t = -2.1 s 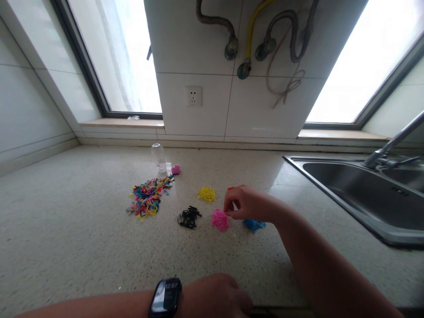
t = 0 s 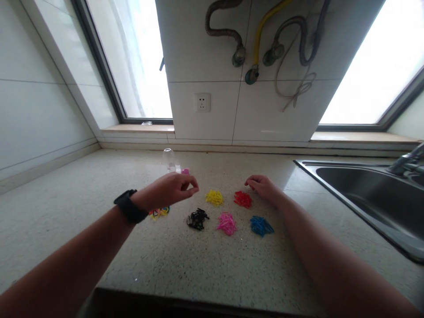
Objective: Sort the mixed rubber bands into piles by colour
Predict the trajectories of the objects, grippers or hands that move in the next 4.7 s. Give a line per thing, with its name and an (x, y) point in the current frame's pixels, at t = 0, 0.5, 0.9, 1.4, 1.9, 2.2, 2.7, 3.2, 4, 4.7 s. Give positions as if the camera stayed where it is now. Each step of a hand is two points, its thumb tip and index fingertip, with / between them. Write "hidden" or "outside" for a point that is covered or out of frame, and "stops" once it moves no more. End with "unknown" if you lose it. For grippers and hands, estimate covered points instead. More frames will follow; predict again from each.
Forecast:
red rubber band: hidden hidden hidden hidden (198, 180) (214, 192) (232, 216) (237, 233) (235, 211) (237, 196)
left hand: (198, 192)/(196, 193) (172, 188)/(168, 186) (170, 189)/(167, 186) (176, 186)/(170, 186) (199, 182)/(197, 184) (213, 194)/(210, 192) (230, 220)/(225, 213) (237, 232)/(233, 222) (232, 211)/(236, 206) (232, 195)/(229, 192)

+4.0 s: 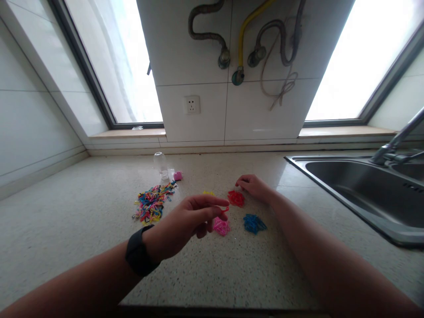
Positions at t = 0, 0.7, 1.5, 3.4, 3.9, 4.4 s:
red rubber band: (225, 210) (228, 196) hidden hidden hidden hidden
left hand: (221, 210)/(226, 205) (223, 194)/(221, 192) (233, 217)/(236, 216) unknown
right hand: (238, 183)/(236, 188) (238, 183)/(235, 186) (239, 182)/(236, 186) (169, 197)/(169, 195) (166, 196)/(168, 195) (175, 191)/(173, 189)

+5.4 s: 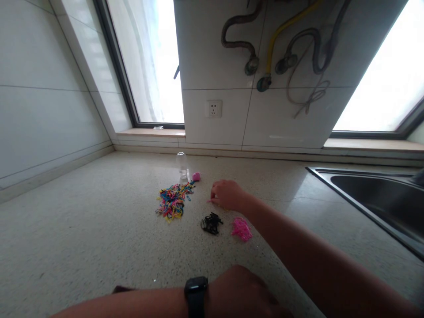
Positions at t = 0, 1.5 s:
pink rubber band: (209, 201) (258, 205)
right hand: (211, 201)/(214, 199) (260, 207)/(262, 206)

